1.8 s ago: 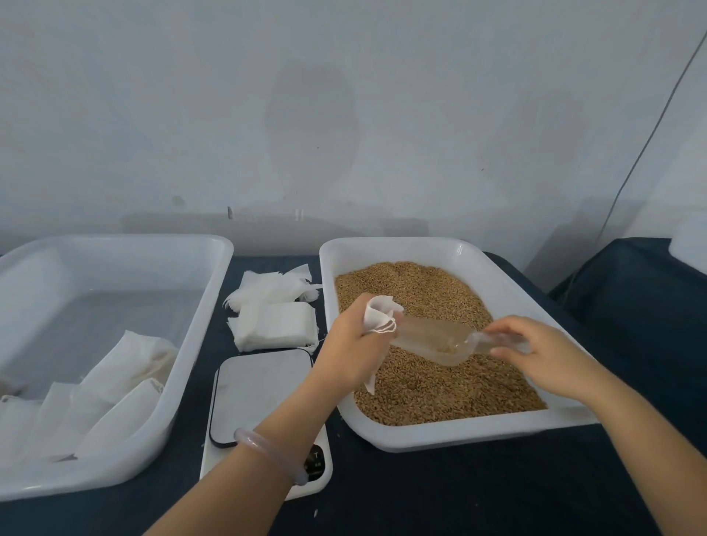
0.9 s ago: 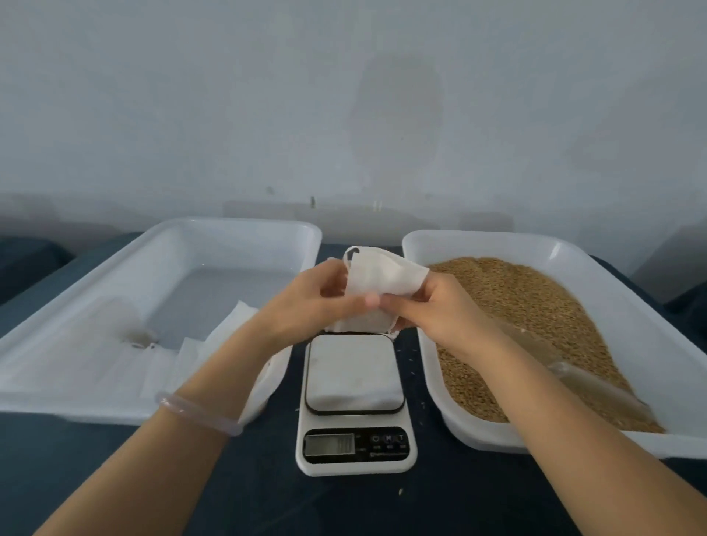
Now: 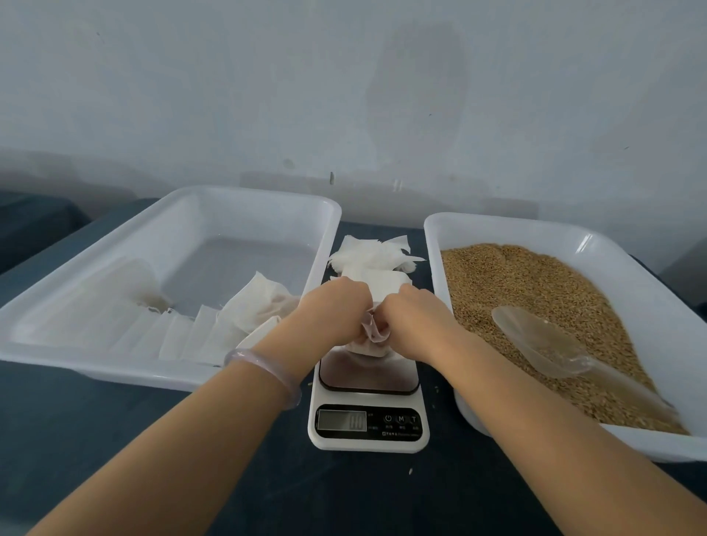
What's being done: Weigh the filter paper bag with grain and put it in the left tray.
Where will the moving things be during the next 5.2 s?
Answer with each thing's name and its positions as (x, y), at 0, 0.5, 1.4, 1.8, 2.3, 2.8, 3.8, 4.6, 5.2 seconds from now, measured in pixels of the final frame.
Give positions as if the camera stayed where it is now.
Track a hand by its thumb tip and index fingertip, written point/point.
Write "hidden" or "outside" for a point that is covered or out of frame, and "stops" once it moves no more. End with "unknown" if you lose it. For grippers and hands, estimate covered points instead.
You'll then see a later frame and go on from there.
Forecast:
white filter paper bag: (372, 330) (373, 333) (374, 328) (375, 327) (374, 327) (375, 327) (378, 330) (395, 311) (392, 309)
left hand: (354, 321)/(352, 319) (358, 326)/(357, 318) (358, 313)/(361, 306) (354, 310)/(359, 300) (351, 310)/(359, 303) (354, 307)/(356, 309) (356, 303)/(353, 311) (415, 334)/(417, 310) (415, 323)/(409, 331)
right hand: (387, 325)/(377, 326) (379, 322)/(388, 331) (376, 338)/(380, 307) (371, 342)/(377, 309) (372, 343)/(377, 309) (370, 342)/(377, 315) (380, 328)/(396, 333) (411, 299)/(416, 284) (415, 296)/(413, 293)

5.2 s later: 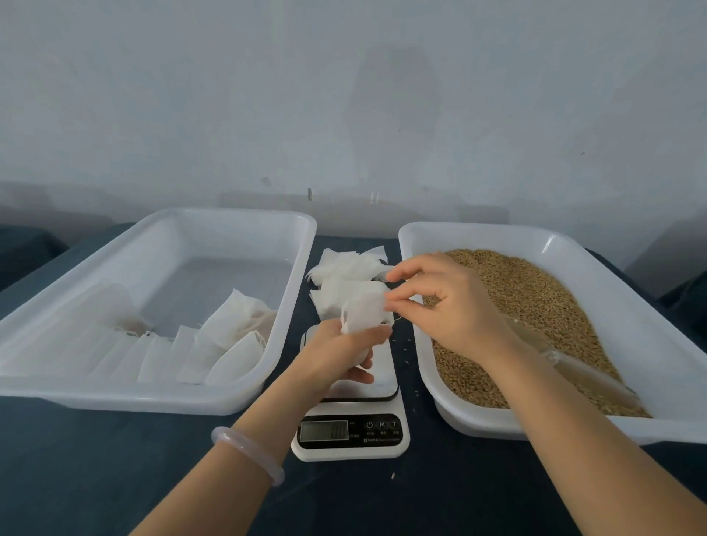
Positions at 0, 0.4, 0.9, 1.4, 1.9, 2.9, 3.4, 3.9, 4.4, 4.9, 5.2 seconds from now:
clear plastic scoop: (546, 355) (546, 355) (546, 355) (533, 353) (516, 339) (627, 326) (615, 264) (605, 260) (614, 262) (596, 294) (530, 345)
white filter paper bag: (366, 318) (376, 325) (413, 317) (442, 287) (449, 289) (473, 301) (486, 306) (489, 303) (489, 303) (470, 299) (403, 279)
left hand: (389, 330)/(384, 338) (401, 334)/(397, 334) (428, 358)/(421, 340) (468, 332)/(451, 318) (463, 325)/(454, 300) (480, 331)/(472, 304) (498, 339)/(486, 313) (504, 336)/(492, 315) (508, 331)/(494, 313) (488, 282)/(485, 293) (413, 248)/(443, 267)
right hand: (386, 304)/(384, 302) (384, 317)/(394, 317) (422, 324)/(410, 288) (564, 385)/(559, 366) (547, 338)/(528, 318) (684, 329)/(667, 306) (678, 241)/(652, 221) (665, 233)/(639, 210) (680, 241)/(654, 217) (631, 310)/(619, 291) (557, 360)/(551, 337)

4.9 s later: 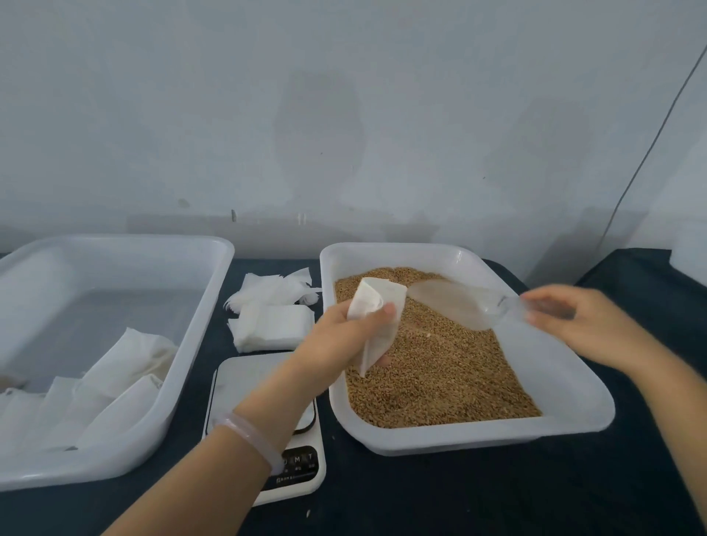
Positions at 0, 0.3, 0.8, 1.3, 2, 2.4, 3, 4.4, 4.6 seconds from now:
clear plastic scoop: (486, 306) (439, 358) stops
white filter paper bag: (376, 320) (305, 307) (245, 325) (257, 353) (260, 370) (259, 371) (261, 362) (262, 365) (258, 357)
left hand: (389, 303)/(390, 313) (313, 275)/(347, 292) (267, 299)/(294, 293) (244, 344)/(232, 351) (252, 358)/(237, 360) (252, 357)/(234, 365) (259, 356)/(259, 332) (254, 347)/(254, 342) (254, 346)/(258, 335)
right hand: (513, 319)/(504, 302) (461, 369)/(457, 348) (245, 334)/(252, 335) (278, 353)/(286, 362) (275, 363)/(285, 372) (278, 360)/(286, 371) (248, 385)/(263, 307) (266, 369)/(263, 322) (270, 350)/(263, 330)

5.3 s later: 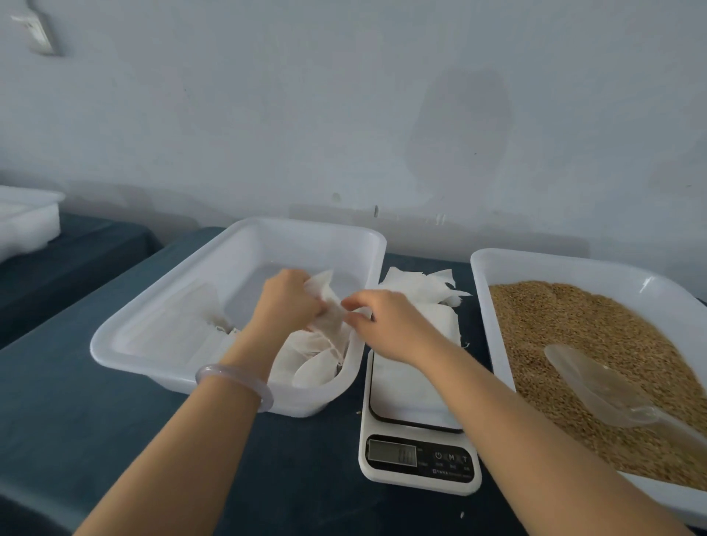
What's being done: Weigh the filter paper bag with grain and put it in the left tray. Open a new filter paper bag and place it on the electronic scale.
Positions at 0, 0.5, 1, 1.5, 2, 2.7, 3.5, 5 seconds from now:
white filter paper bag: (329, 312) (312, 332) (318, 332) stops
white filter paper bag: hidden hidden hidden hidden (435, 323) (455, 294) (440, 319) (484, 333)
left hand: (316, 302)/(309, 306) (313, 335)/(308, 336) (321, 278)/(311, 262) (408, 323)/(412, 317) (411, 313)/(414, 314) (440, 290)/(434, 295) (448, 310)/(442, 315) (513, 365)/(509, 350)
right hand: (347, 310)/(338, 302) (328, 330)/(332, 344) (439, 293)/(424, 289) (452, 316)/(437, 309) (454, 313)/(439, 305) (464, 280)/(471, 264) (464, 305)/(468, 300) (599, 354)/(594, 330)

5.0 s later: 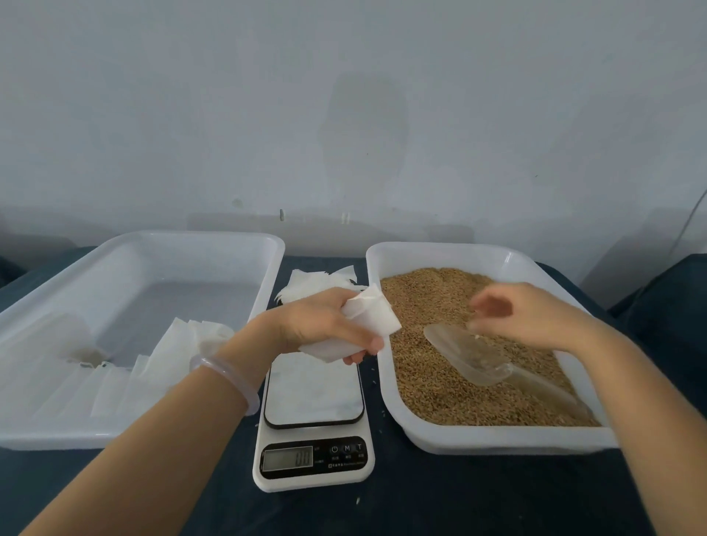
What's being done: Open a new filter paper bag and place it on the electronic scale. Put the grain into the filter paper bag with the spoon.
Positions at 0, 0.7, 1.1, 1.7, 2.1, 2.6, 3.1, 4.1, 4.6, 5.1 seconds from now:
clear plastic scoop: (495, 367) (502, 342) (491, 357) (541, 328) (560, 290) (537, 299) (512, 288) (516, 298) (533, 322) (485, 369)
white filter paper bag: (356, 326) (413, 309) (407, 309) (423, 313) (436, 321) (439, 329) (435, 329) (439, 345) (429, 336) (419, 333)
left hand: (382, 351)/(380, 338) (444, 330)/(424, 296) (439, 327)/(413, 295) (454, 331)/(430, 301) (466, 339)/(443, 308) (467, 344)/(446, 312) (468, 338)/(438, 310) (468, 351)/(436, 319) (455, 332)/(425, 312) (446, 329)/(417, 308)
right hand: (460, 328)/(458, 307) (548, 335)/(530, 314) (528, 349)/(510, 327) (593, 338)/(576, 313) (613, 291)/(595, 265) (584, 289)/(566, 267) (558, 265)/(538, 240) (563, 277)/(538, 252) (582, 305)/(560, 280) (520, 361)/(503, 342)

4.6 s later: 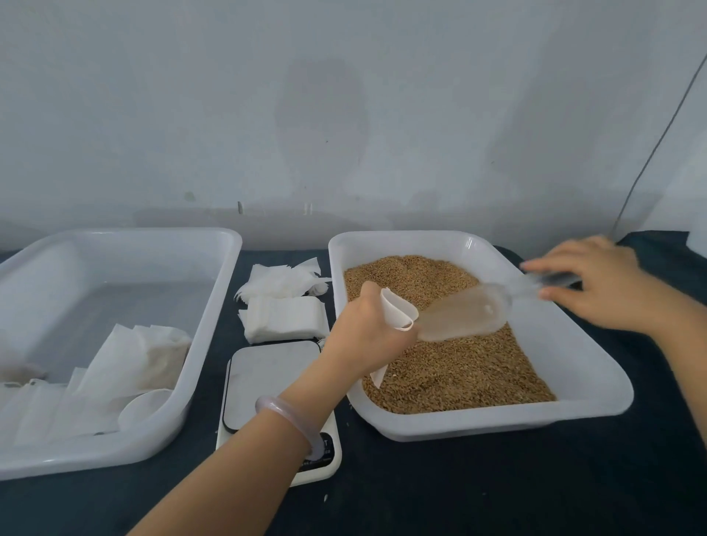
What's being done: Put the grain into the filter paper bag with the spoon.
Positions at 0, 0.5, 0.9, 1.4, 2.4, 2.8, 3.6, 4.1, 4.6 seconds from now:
clear plastic scoop: (489, 304) (446, 353) (495, 313) (465, 293) (457, 294) (465, 292) (456, 357) (494, 295) (478, 297)
white filter paper bag: (391, 324) (381, 322) (391, 330) (394, 342) (398, 343) (397, 339) (383, 327) (392, 339) (392, 340)
left hand: (416, 318)/(387, 300) (407, 316)/(378, 297) (416, 331)/(385, 311) (421, 337)/(389, 317) (427, 344)/(388, 317) (425, 335)/(387, 317) (418, 321)/(384, 311) (424, 342)/(386, 322) (428, 343)/(390, 320)
right hand: (534, 284)/(514, 261) (479, 343)/(463, 325) (539, 310)/(523, 292) (510, 267)/(486, 250) (499, 268)/(470, 252) (512, 272)/(486, 253) (488, 345)/(476, 326) (546, 293)/(532, 270) (528, 280)/(511, 259)

